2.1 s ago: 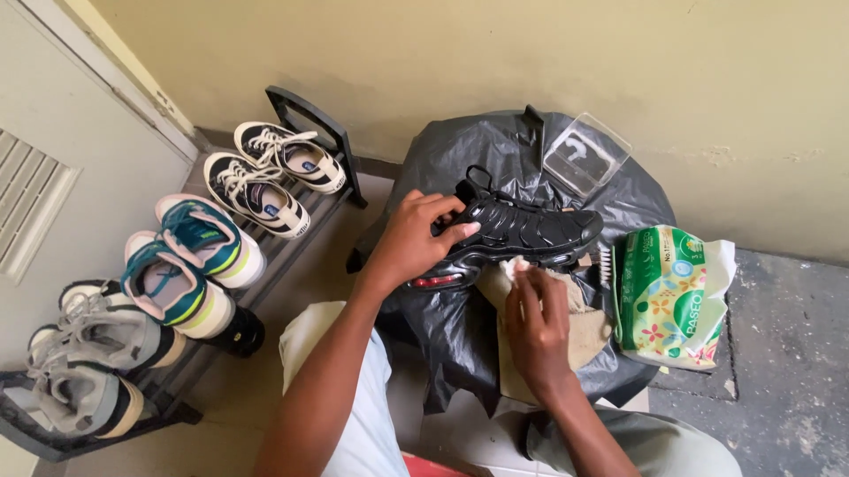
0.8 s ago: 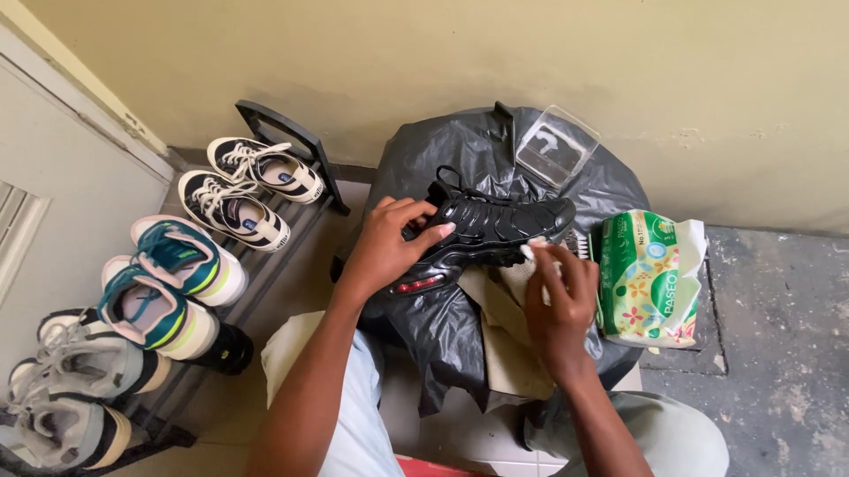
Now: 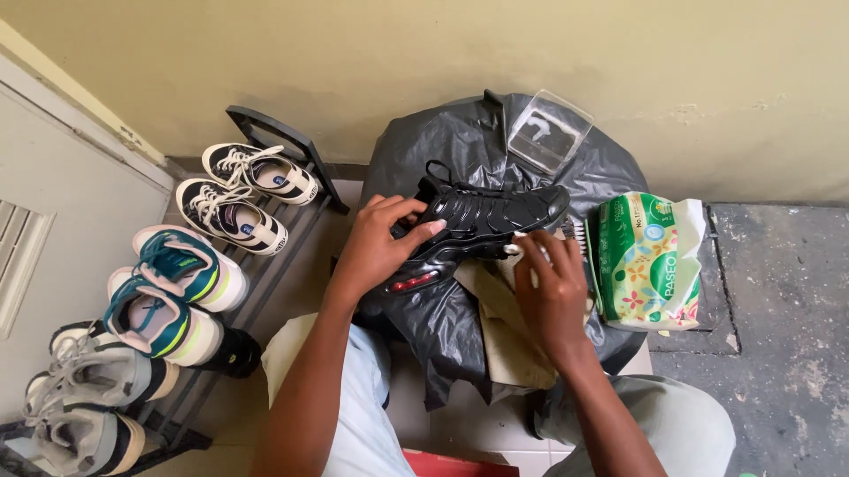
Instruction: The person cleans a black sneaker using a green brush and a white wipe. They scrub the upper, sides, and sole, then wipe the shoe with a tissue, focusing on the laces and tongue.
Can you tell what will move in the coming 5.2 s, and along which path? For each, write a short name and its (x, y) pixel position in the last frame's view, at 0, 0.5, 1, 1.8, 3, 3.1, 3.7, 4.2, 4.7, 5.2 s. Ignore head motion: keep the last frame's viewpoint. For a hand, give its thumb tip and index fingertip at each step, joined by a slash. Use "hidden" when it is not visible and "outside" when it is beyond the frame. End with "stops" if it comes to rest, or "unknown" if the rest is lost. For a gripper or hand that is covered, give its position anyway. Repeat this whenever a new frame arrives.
black sneaker: (475, 225) (473, 223) (473, 223) (473, 225) (476, 225) (476, 225) (480, 234) (489, 247) stops
crumpled white tissue: (519, 246) (575, 243) (571, 238) (573, 221) hidden hidden (544, 233) (554, 277) (550, 263) (554, 281)
left hand: (439, 224)/(431, 215) (438, 225)/(428, 213) (438, 225)/(430, 214) (439, 228)/(429, 213) (443, 234)/(433, 218) (443, 233)/(433, 217) (451, 252)/(442, 230) (458, 292)/(458, 271) (459, 299)/(459, 277) (459, 301)/(457, 279)
right hand: (533, 253)/(517, 240) (579, 248)/(576, 213) (563, 233)/(582, 228) (584, 219)/(581, 209) (557, 253)/(536, 223) (551, 256)/(528, 226) (547, 241)/(542, 225) (554, 290)/(543, 282) (548, 258)/(534, 250) (552, 283)/(543, 275)

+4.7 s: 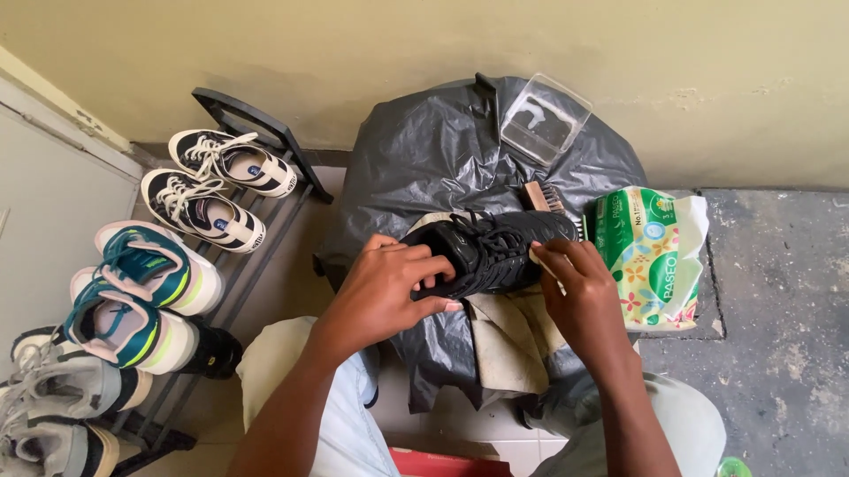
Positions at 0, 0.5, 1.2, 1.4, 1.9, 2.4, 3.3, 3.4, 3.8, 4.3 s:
crumpled white tissue: (547, 268) (550, 286) (563, 256) (559, 260) (585, 279) (572, 245) (582, 249) (586, 261) (567, 278) (492, 295)
left hand: (450, 308)/(449, 285) (450, 311)/(447, 287) (449, 310)/(448, 286) (449, 314)/(449, 290) (450, 314)/(446, 290) (450, 315)/(448, 290) (449, 312)/(445, 288) (450, 313)/(446, 289) (450, 286)/(441, 262) (443, 246)/(429, 236)
right hand: (544, 262)/(530, 254) (548, 287)/(539, 279) (558, 249)/(549, 235) (556, 256)/(544, 244) (573, 281)/(566, 267) (564, 239)/(554, 228) (572, 248)/(564, 235) (576, 259)/(567, 244) (554, 266)/(545, 252) (476, 278)/(474, 271)

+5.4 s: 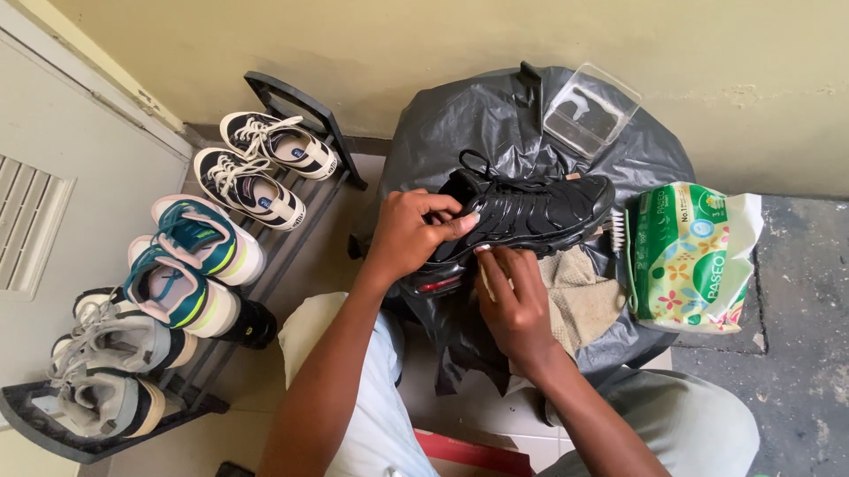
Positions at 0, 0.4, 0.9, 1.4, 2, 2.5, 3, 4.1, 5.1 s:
crumpled white tissue: (484, 269) (436, 275) (454, 291) (429, 279) (454, 285) (475, 290) (497, 298) (505, 287) (512, 293)
right hand: (483, 259)/(477, 250) (434, 289)/(429, 280) (454, 281)/(447, 273) (427, 305)/(426, 283) (401, 305)/(396, 302) (466, 271)/(463, 268) (484, 277)/(482, 274) (498, 275)/(493, 271) (493, 274)/(496, 278)

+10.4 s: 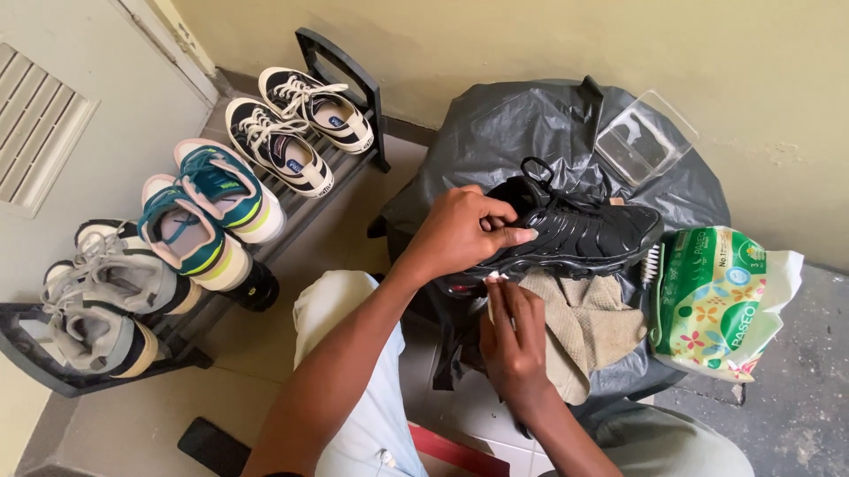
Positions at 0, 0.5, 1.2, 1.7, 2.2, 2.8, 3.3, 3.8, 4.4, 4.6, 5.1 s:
crumpled white tissue: (494, 285) (492, 289) (479, 305) (506, 306) (447, 308) (503, 308) (481, 309) (463, 314) (458, 314) (435, 313) (475, 315)
right hand: (488, 302)/(490, 283) (495, 291)/(488, 274) (487, 304)/(485, 280) (506, 302)/(507, 295) (448, 312)/(451, 295) (501, 299)/(502, 289) (478, 298)/(483, 292) (461, 301)/(469, 294) (459, 297)/(462, 295) (439, 303)/(441, 295) (473, 307)/(480, 296)

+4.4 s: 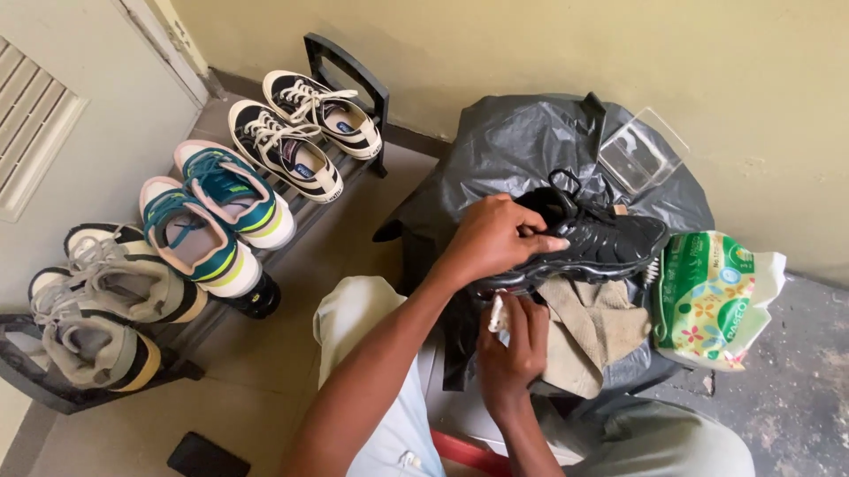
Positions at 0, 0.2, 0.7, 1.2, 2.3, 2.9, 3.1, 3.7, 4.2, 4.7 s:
black sneaker: (576, 244) (577, 246) (575, 246) (577, 246) (597, 257) (603, 269) (615, 269) (703, 388) (760, 455) (771, 429)
crumpled white tissue: (497, 314) (475, 314) (511, 315) (510, 315) (619, 373) (615, 380) (630, 400) (627, 471) outside outside
left hand: (564, 245)/(543, 237) (564, 248)/(543, 240) (563, 247)/(543, 234) (565, 247)/(539, 234) (570, 250)/(542, 218) (554, 254)/(519, 243) (569, 260)/(521, 251) (788, 437)/(684, 378) outside (766, 416)/(775, 372)
right hand: (497, 298)/(502, 296) (477, 305)/(483, 296) (508, 308)/(517, 297) (512, 304)/(517, 297) (614, 362)/(607, 354) (600, 371)/(601, 355) (621, 397)/(624, 391) (574, 429)/(698, 406) outside/(688, 393) (776, 470)/(800, 449)

